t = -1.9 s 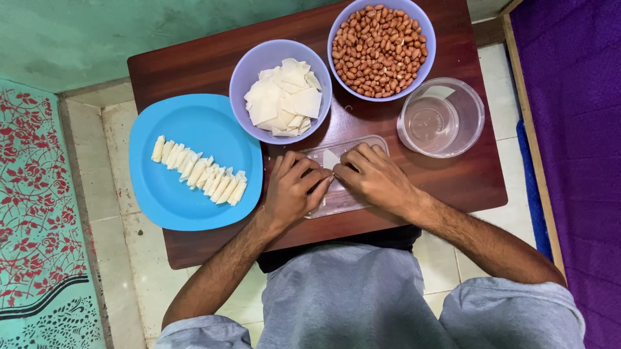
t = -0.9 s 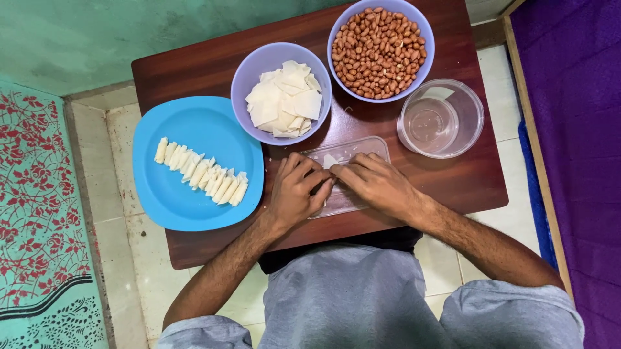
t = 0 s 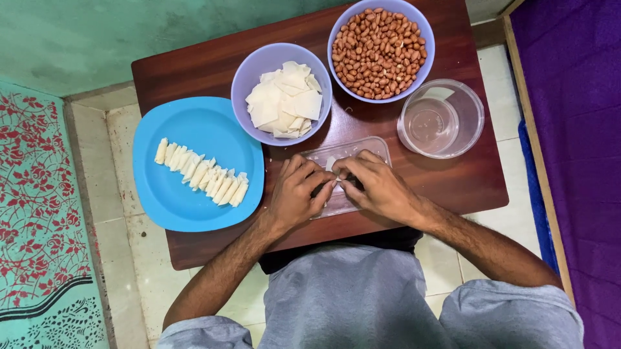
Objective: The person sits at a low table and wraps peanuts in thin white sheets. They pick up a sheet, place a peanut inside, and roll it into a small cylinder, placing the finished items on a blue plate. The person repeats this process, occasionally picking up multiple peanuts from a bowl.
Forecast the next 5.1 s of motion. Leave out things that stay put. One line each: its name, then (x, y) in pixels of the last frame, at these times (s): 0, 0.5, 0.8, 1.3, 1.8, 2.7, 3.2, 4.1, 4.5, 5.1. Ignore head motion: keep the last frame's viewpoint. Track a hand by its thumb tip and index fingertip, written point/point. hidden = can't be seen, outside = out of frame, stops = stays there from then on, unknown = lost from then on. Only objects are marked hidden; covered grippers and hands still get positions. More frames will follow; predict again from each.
right hand: (346, 184)/(335, 168) (340, 179)/(342, 180) (343, 184)/(343, 182) (341, 184)/(342, 181) (342, 184)/(345, 184) (341, 180)/(339, 178) (340, 177)/(343, 176) (338, 176)/(341, 175) stops

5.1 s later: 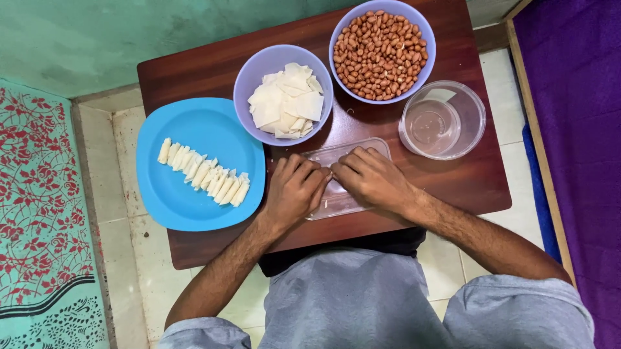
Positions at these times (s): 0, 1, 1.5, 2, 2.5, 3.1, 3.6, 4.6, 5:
white sheet rolled around peanut: (330, 172) (330, 181) (301, 172) (299, 161) (297, 158) (304, 162) (296, 160) stops
left hand: (328, 173)/(327, 173) (330, 182)/(326, 180) (301, 170)/(304, 165) (301, 165)/(298, 156) (295, 162)/(293, 156) (300, 168)/(297, 163) (301, 168)/(297, 157) (298, 161)/(296, 157) (298, 163)/(295, 157)
right hand: (337, 173)/(337, 170) (337, 183)/(338, 181) (312, 180)/(304, 172) (311, 159)/(310, 158) (304, 157)/(302, 156) (303, 162)/(305, 160) (306, 159)/(307, 158) (305, 159)/(307, 158) (310, 161)/(310, 158)

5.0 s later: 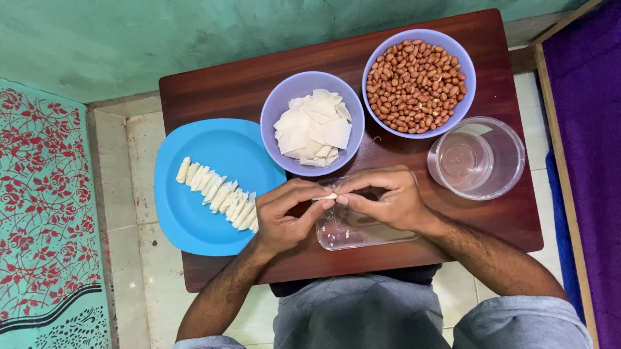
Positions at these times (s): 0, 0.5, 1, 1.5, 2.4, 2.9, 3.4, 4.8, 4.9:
white sheet rolled around peanut: (327, 197) (333, 191) (335, 193) stops
right hand: (343, 199)/(343, 195) (341, 195)/(344, 190) (338, 196)/(344, 185) (339, 199)/(343, 196) (341, 201)/(347, 195) (340, 199)/(345, 197) (342, 199)/(347, 200) (343, 205)/(340, 187) (341, 204)/(338, 179)

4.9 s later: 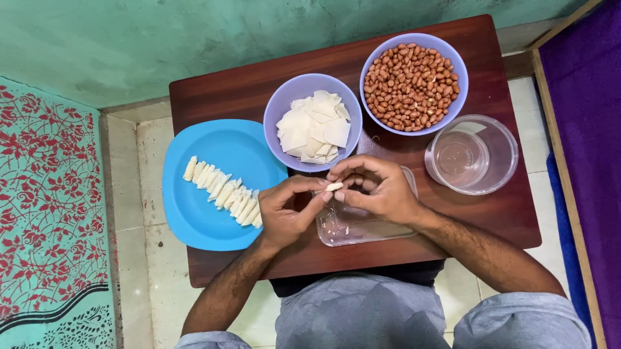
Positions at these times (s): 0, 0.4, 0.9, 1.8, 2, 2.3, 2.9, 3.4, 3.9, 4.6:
white sheet rolled around peanut: (334, 186) (334, 187) (331, 184) (279, 254) (253, 247) (240, 228) (244, 219) (246, 219) (248, 219) hidden
left hand: (330, 193)/(324, 188) (332, 195)/(326, 190) (324, 193)/(316, 180) (277, 264)/(269, 254) (255, 251)/(252, 247) (239, 228)/(235, 226) (241, 223)/(236, 220) (239, 223)/(234, 220) (239, 222)/(235, 220) (259, 176)/(263, 168)
right hand: (336, 195)/(333, 171) (335, 195)/(330, 185) (340, 190)/(332, 185) (291, 258)/(280, 252) (257, 248)/(255, 245) (255, 221)/(252, 221) (260, 211)/(256, 212) (259, 210)/(256, 212) (260, 211)/(257, 214) (319, 131)/(316, 124)

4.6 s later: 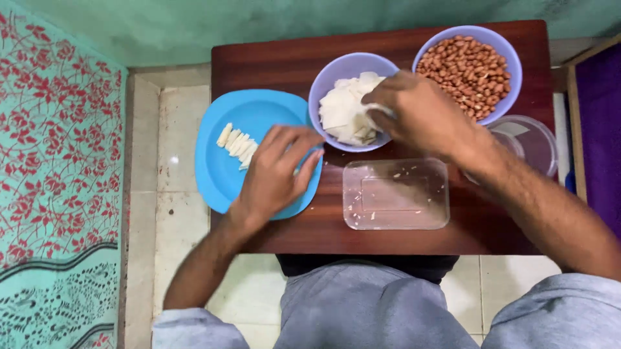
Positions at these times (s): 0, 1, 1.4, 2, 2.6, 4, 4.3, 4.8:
thin white square sheet: hidden hidden hidden hidden hidden (361, 103) (366, 108) (374, 104)
left hand: (320, 147)/(325, 139) (332, 135)/(348, 110) (335, 113)/(344, 104) (336, 102)/(347, 94) (359, 153)/(361, 138) (349, 112)/(359, 90) (350, 116)/(360, 108) (348, 118)/(352, 112)
right hand: (377, 116)/(376, 108) (377, 94)/(379, 96) (389, 109)/(382, 108) (387, 119)/(385, 118) (397, 92)/(389, 83) (395, 103)/(398, 105) (388, 112)/(389, 105) (403, 91)/(401, 94)

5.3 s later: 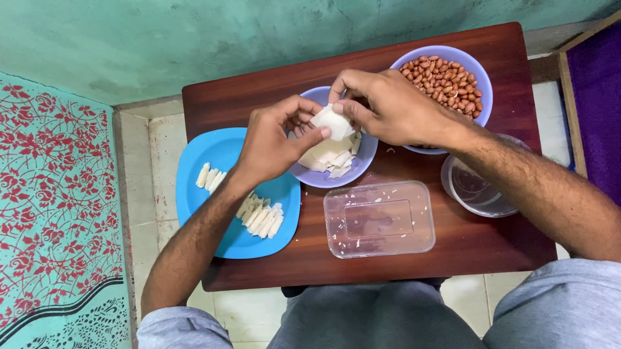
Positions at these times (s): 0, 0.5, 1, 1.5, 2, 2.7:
thin white square sheet: (332, 122) (326, 120) (326, 122) (317, 145) (323, 148) (355, 168)
left hand: (327, 134)/(322, 115) (316, 128)/(310, 132) (323, 132)/(321, 121) (299, 144)/(295, 144) (329, 155)/(322, 143) (334, 167)/(343, 167)
right hand: (340, 107)/(338, 107) (344, 113)/(343, 111) (340, 122)/(330, 116) (335, 164)/(336, 154) (338, 144)/(338, 149) (374, 168)/(361, 166)

